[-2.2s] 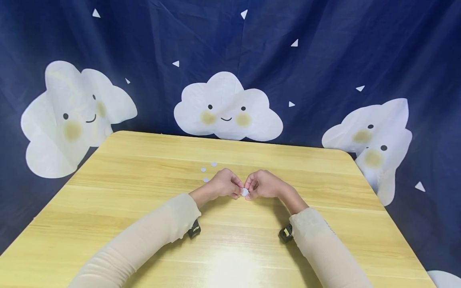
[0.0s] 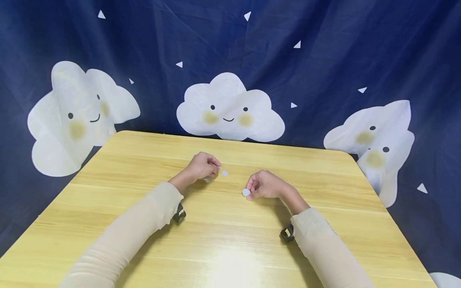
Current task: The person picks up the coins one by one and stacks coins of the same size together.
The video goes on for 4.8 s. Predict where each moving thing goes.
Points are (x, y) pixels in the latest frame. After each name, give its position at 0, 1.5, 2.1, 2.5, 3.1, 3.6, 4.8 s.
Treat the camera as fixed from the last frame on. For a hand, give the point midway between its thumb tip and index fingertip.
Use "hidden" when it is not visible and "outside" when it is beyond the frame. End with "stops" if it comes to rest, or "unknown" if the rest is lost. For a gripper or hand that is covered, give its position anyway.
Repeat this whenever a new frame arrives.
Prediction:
medium silver coin: hidden (216, 164) (212, 163) (201, 163) (196, 172) (198, 182) (215, 193)
left hand: (217, 170) (215, 164) (211, 163) (199, 163) (193, 172) (194, 182) (212, 193)

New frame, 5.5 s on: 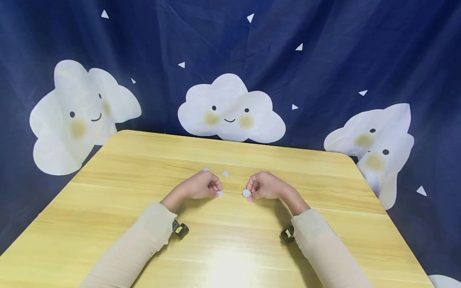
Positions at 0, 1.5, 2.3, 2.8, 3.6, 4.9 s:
medium silver coin: (225, 174) (225, 174) (225, 173) (226, 173) (226, 178) (223, 191)
right hand: (248, 197) (234, 174) (224, 174) (225, 175) (226, 176) (225, 189)

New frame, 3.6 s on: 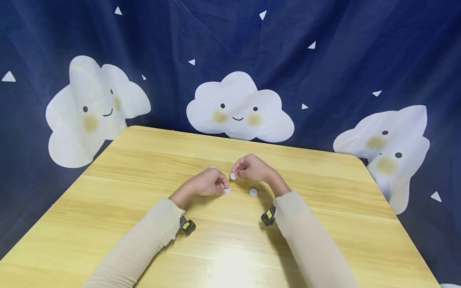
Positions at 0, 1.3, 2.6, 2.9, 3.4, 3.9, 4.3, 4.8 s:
medium silver coin: (233, 176) (231, 189) (228, 190) stops
left hand: (224, 192) (223, 192) (221, 193) (221, 193) (220, 193) (220, 193) (219, 192) (206, 176)
right hand: (233, 175) (232, 187) (229, 189) (229, 192) stops

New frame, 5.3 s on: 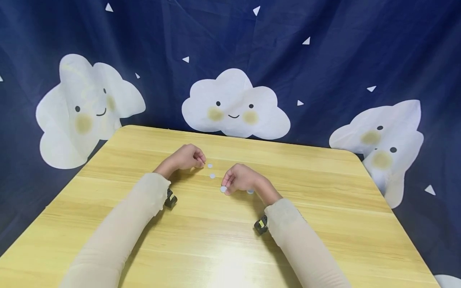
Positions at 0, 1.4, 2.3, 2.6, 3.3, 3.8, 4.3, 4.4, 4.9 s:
small silver coin: (210, 166) (206, 170) (198, 181) stops
left hand: (201, 165) (202, 171) (193, 183) stops
right hand: (223, 192) (224, 191) (223, 191) (224, 191) (224, 191) (222, 186) (215, 178) (213, 176) (210, 177)

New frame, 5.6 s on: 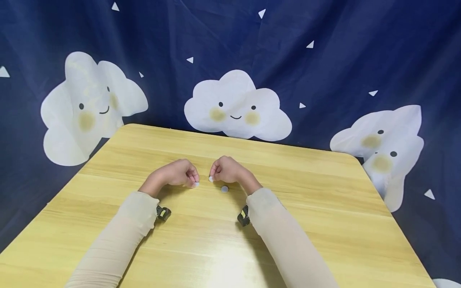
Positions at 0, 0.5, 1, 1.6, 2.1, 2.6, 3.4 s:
small silver coin: (211, 179) (205, 180) (201, 181) (198, 183) stops
right hand: (210, 179) (204, 180) (202, 181) (200, 183) (200, 181) (199, 185) (198, 185)

